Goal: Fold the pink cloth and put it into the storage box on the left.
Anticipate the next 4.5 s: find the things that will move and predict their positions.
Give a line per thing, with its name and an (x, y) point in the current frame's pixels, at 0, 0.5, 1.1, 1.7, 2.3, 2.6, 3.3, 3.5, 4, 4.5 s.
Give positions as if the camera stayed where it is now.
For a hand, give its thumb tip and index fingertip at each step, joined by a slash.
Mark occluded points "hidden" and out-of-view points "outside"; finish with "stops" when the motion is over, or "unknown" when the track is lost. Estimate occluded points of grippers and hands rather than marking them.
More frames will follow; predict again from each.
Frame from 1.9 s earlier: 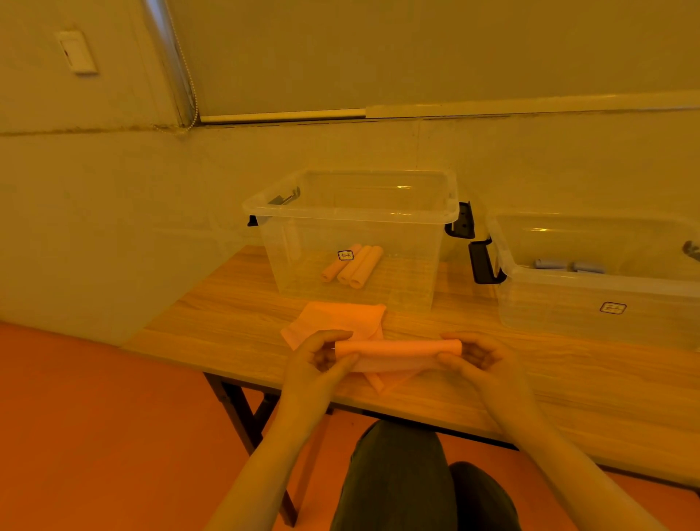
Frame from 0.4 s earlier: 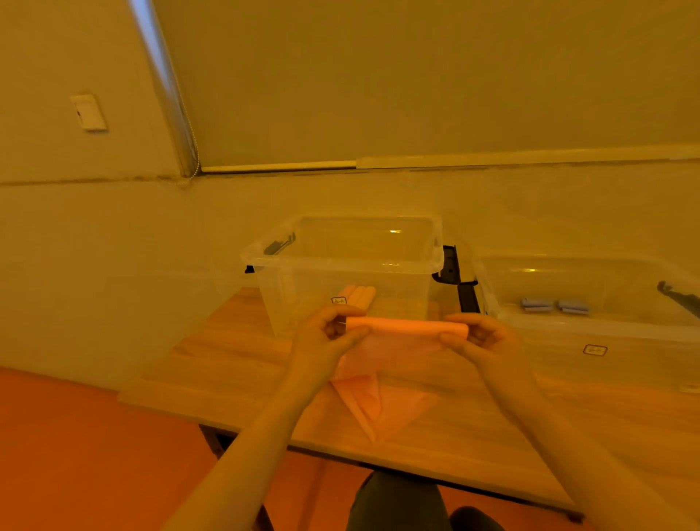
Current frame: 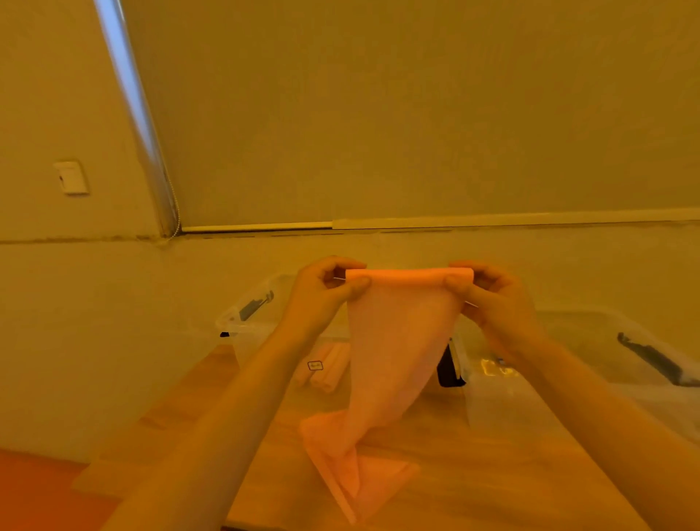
pink cloth: (394, 356) (414, 376) (401, 421) (413, 439) (410, 440) stops
left hand: (366, 276)/(363, 264) (375, 283)/(374, 276) (373, 367)/(367, 352) (386, 394)/(383, 376) (381, 391)/(378, 379) (383, 399)/(380, 380) (382, 397)/(378, 379) (383, 398)/(378, 379) (380, 395)/(375, 379) (378, 395)/(373, 378)
right hand: (447, 277)/(450, 264) (458, 282)/(459, 269) (442, 367)/(444, 353) (456, 390)/(456, 377) (454, 400)/(454, 384) (455, 401)/(454, 381) (453, 400)/(454, 385) (453, 401)/(454, 384) (450, 397)/(452, 383) (451, 396)/(453, 384)

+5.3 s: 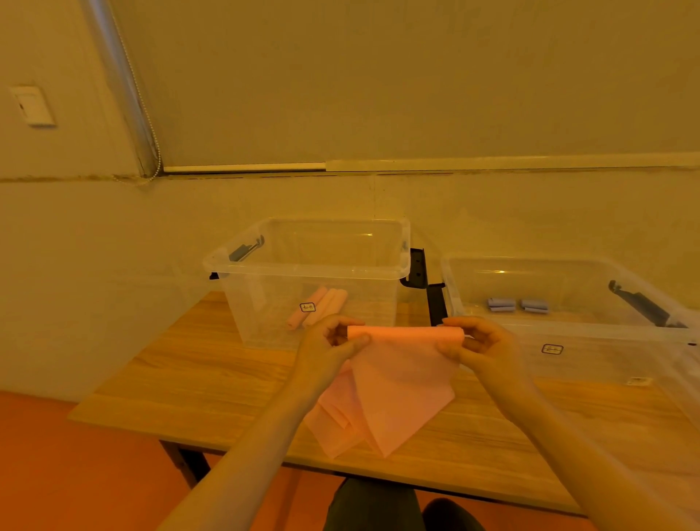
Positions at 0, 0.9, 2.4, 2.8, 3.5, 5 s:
pink cloth: (394, 378) (393, 379) (396, 391) (396, 393) (395, 392) (392, 388)
left hand: (367, 334)/(363, 322) (369, 337)/(366, 323) (370, 355)/(365, 343) (371, 359)/(366, 350) (375, 362)/(369, 345) (375, 360)/(368, 343)
right hand: (439, 343)/(443, 320) (433, 347)/(435, 328) (433, 364)/(439, 342) (435, 363)/(439, 342) (433, 358)/(439, 347) (434, 360)/(436, 350)

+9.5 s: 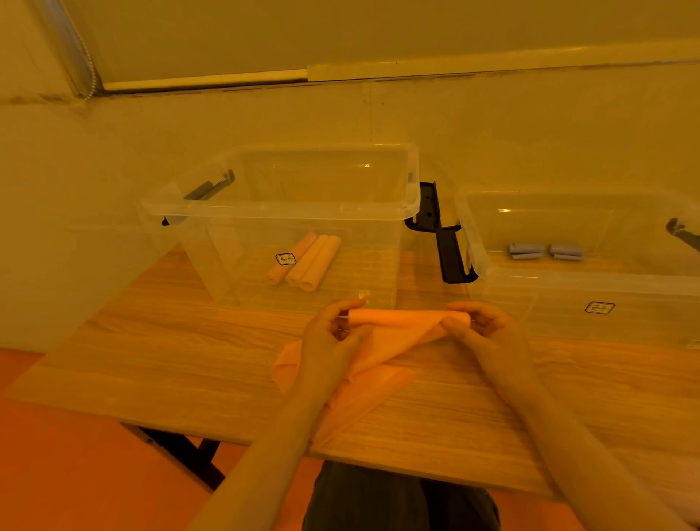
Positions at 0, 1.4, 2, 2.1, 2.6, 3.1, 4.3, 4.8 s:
pink cloth: (390, 345) (383, 336) (379, 335) (379, 335) (374, 333) (372, 333) (371, 337) (367, 338)
left hand: (367, 326)/(362, 297) (348, 270)/(344, 250) (349, 273)/(334, 244) (349, 281)/(334, 242) (344, 280)/(330, 242) (344, 279)/(331, 249) (347, 283)/(332, 257) (342, 288)/(328, 253)
right hand: (445, 318)/(448, 302) (457, 273)/(466, 238) (457, 264)/(466, 236) (460, 262)/(466, 236) (446, 273)/(452, 253) (450, 270)/(453, 244) (436, 291)/(446, 248) (434, 289)/(442, 249)

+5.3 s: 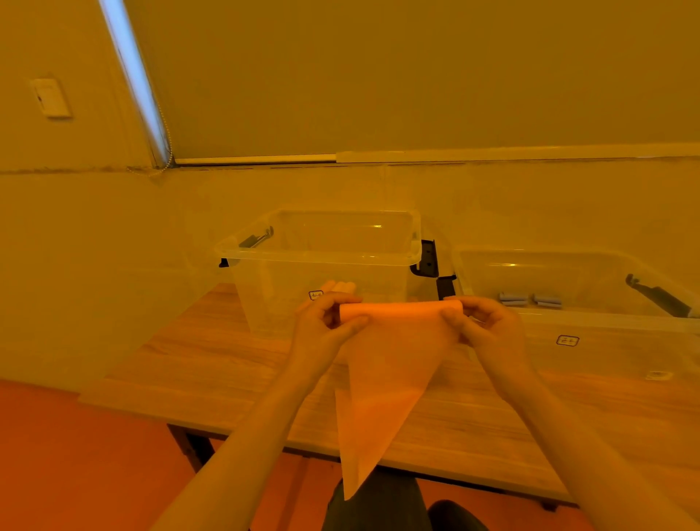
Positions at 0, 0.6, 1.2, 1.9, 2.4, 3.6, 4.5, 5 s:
left hand: (366, 317)/(360, 298) (368, 327)/(363, 304) (365, 319)/(360, 299) (366, 323)/(360, 305) (366, 323)/(362, 306) (369, 327)/(363, 311) (368, 337)/(361, 315) (368, 337)/(360, 314)
right hand: (445, 307)/(448, 295) (436, 318)/(443, 307) (437, 321)/(443, 298) (430, 325)/(435, 306) (428, 328)/(433, 308) stops

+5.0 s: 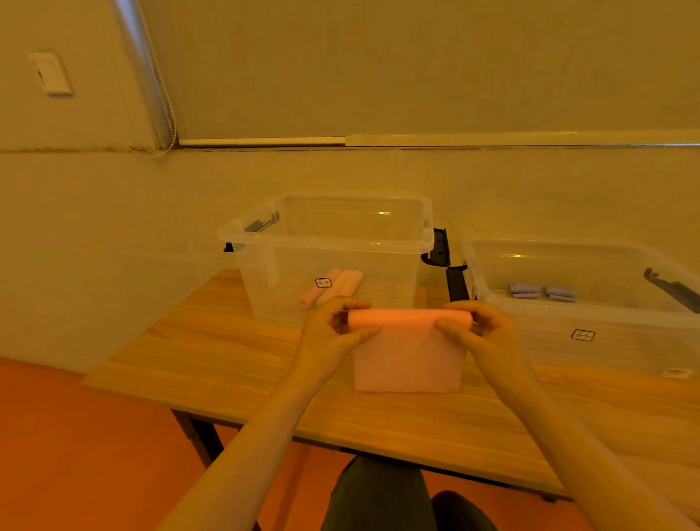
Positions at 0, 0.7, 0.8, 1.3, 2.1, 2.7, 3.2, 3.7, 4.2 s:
pink cloth: (409, 346) (407, 351) (407, 346) (407, 347) (407, 339) (404, 337) (403, 336) (402, 332) (401, 330)
right hand: (438, 320)/(445, 303) (438, 324)/(442, 308) (433, 330)/(441, 308) (429, 336)/(439, 314) (432, 335)/(441, 313) (431, 339)/(437, 315) (430, 339)/(438, 317) (431, 340)/(437, 313) (433, 330)/(437, 308)

